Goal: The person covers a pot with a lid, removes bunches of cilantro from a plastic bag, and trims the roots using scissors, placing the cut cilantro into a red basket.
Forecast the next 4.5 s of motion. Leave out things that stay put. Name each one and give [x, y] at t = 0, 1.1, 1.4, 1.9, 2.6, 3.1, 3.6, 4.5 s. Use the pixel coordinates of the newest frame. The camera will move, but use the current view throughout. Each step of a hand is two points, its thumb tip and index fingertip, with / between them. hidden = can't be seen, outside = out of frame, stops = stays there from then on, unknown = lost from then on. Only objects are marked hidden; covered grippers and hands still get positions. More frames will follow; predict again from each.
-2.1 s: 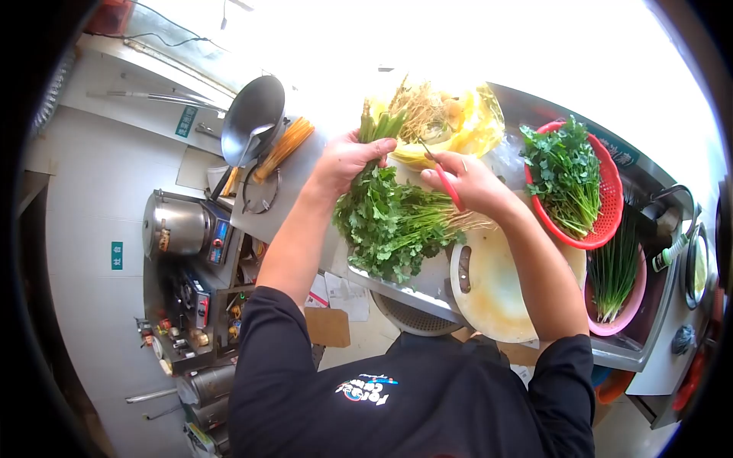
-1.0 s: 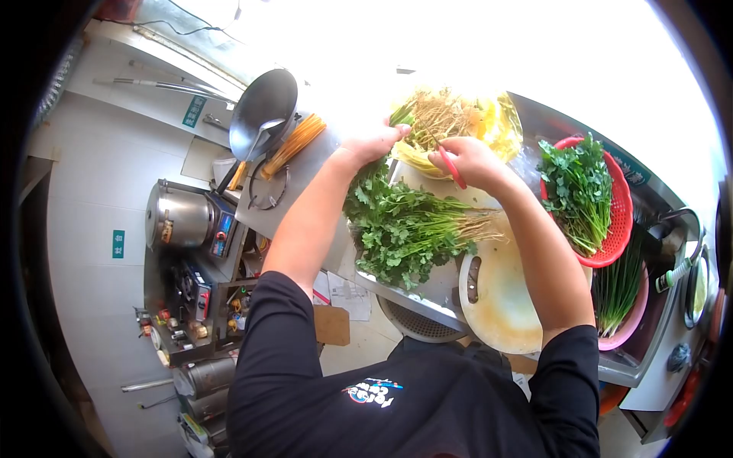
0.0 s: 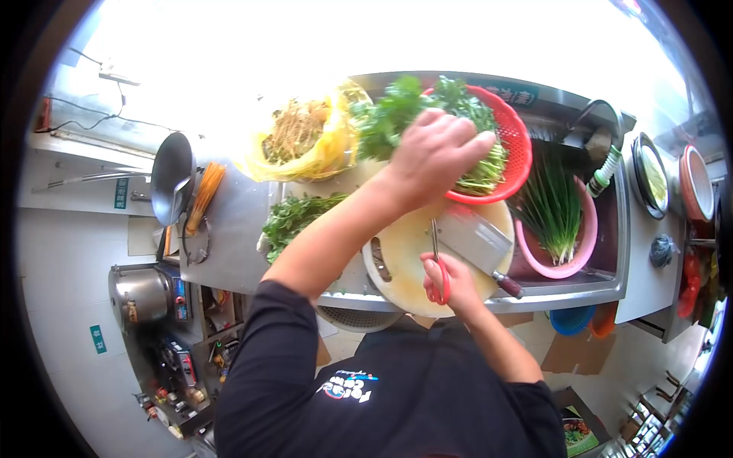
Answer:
red-handled scissors: [439, 264] [432, 288] [414, 289] [415, 290] [402, 284] [403, 288] [410, 286] [363, 277]
cilantro bunch: hidden hidden [307, 210] [299, 216] [292, 226] [311, 213] [306, 221] [276, 239]
left hand: [468, 149]/[490, 138] [319, 216]/[321, 209] [328, 202]/[328, 194] [313, 208]/[313, 198] [308, 223]/[306, 214] [329, 206]/[326, 199] [323, 218]/[321, 206] [284, 236]/[285, 226]
right hand: [427, 261]/[422, 259] [422, 288]/[420, 286] [401, 289]/[401, 285] [404, 288]/[404, 285] [389, 283]/[390, 280] [392, 286]/[392, 284] [398, 284]/[398, 282] [349, 275]/[354, 273]

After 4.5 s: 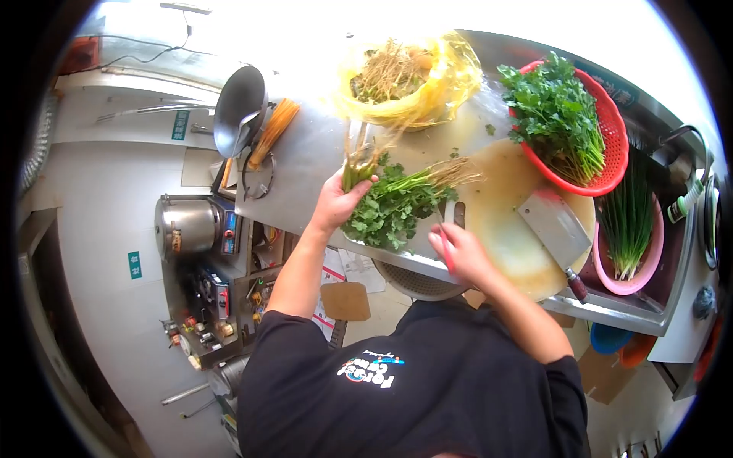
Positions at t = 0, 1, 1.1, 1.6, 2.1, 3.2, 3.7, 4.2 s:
red-handled scissors: [444, 243] [385, 111] [383, 105] [371, 82] [392, 102] [556, 292] [520, 281] [488, 276]
cilantro bunch: [357, 183] [330, 129] [329, 125] [327, 121] [323, 129] [585, 117] hidden hidden
left hand: [368, 182]/[371, 171] [348, 96]/[361, 100] [349, 94]/[361, 102] [355, 86]/[360, 98] [352, 98]/[355, 106] [610, 118]/[613, 103] [404, 170]/[403, 157] [404, 183]/[398, 166]
right hand: [432, 238]/[434, 237] [361, 111]/[377, 100] [358, 106]/[375, 98] [351, 88]/[381, 98] [370, 101]/[393, 111] [551, 290]/[543, 282] [512, 279]/[507, 274] [475, 274]/[476, 269]

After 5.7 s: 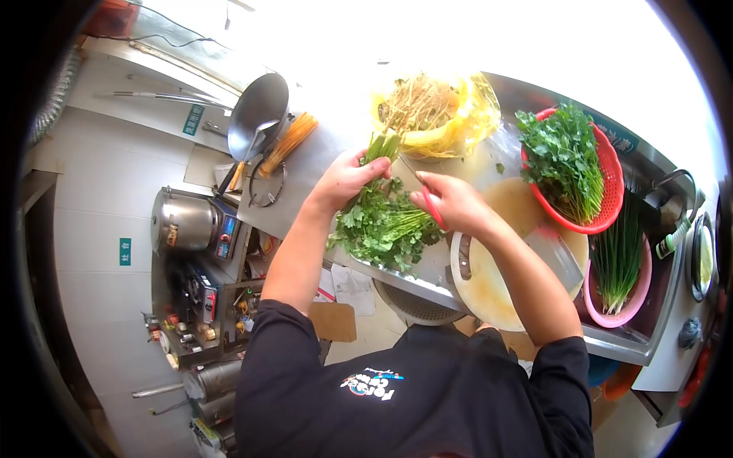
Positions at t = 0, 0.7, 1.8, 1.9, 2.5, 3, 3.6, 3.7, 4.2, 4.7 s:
red-handled scissors: [425, 195] [416, 129] [439, 152] [446, 163] [548, 314] [550, 310] [499, 298] [495, 299] [490, 295] [423, 202]
cilantro bunch: [366, 183] [359, 147] [341, 151] [339, 148] [571, 162] hidden hidden hidden hidden hidden
cilantro bunch: hidden hidden hidden hidden hidden hidden [411, 220] [409, 219] [398, 218] [373, 190]
left hand: [387, 161]/[391, 161] [385, 112]/[385, 126] [368, 117]/[366, 111] [367, 115]/[367, 109] [582, 211]/[594, 178] [555, 149]/[559, 139] [424, 226]/[423, 211] [424, 225]/[421, 210] [415, 214]/[420, 205] [387, 181]/[397, 170]
right hand: [414, 196]/[422, 189] [397, 121]/[409, 133] [420, 144]/[430, 162] [431, 152]/[433, 170] [545, 308]/[535, 302] [546, 304]/[538, 298] [489, 294]/[486, 290] [486, 294]/[483, 290] [481, 291]/[478, 287] [411, 205]/[415, 190]

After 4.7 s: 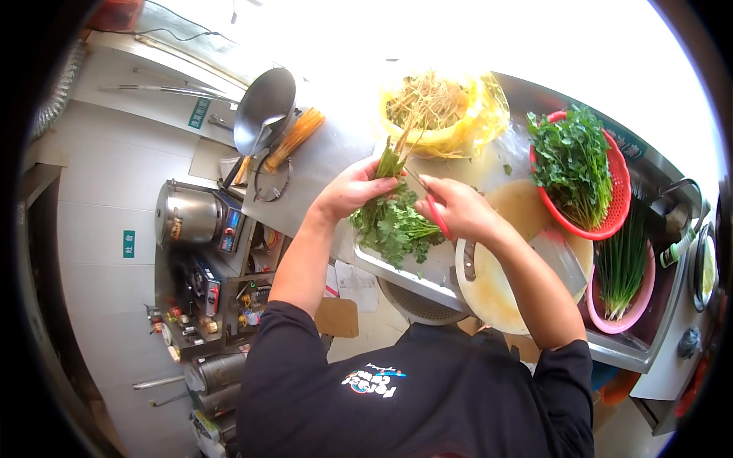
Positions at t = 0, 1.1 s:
red-handled scissors: [431, 204] [423, 158]
cilantro bunch: [380, 190] [384, 166]
left hand: [395, 181]/[404, 170] [403, 142]/[411, 136]
right hand: [418, 207]/[422, 191] [405, 153]/[421, 170]

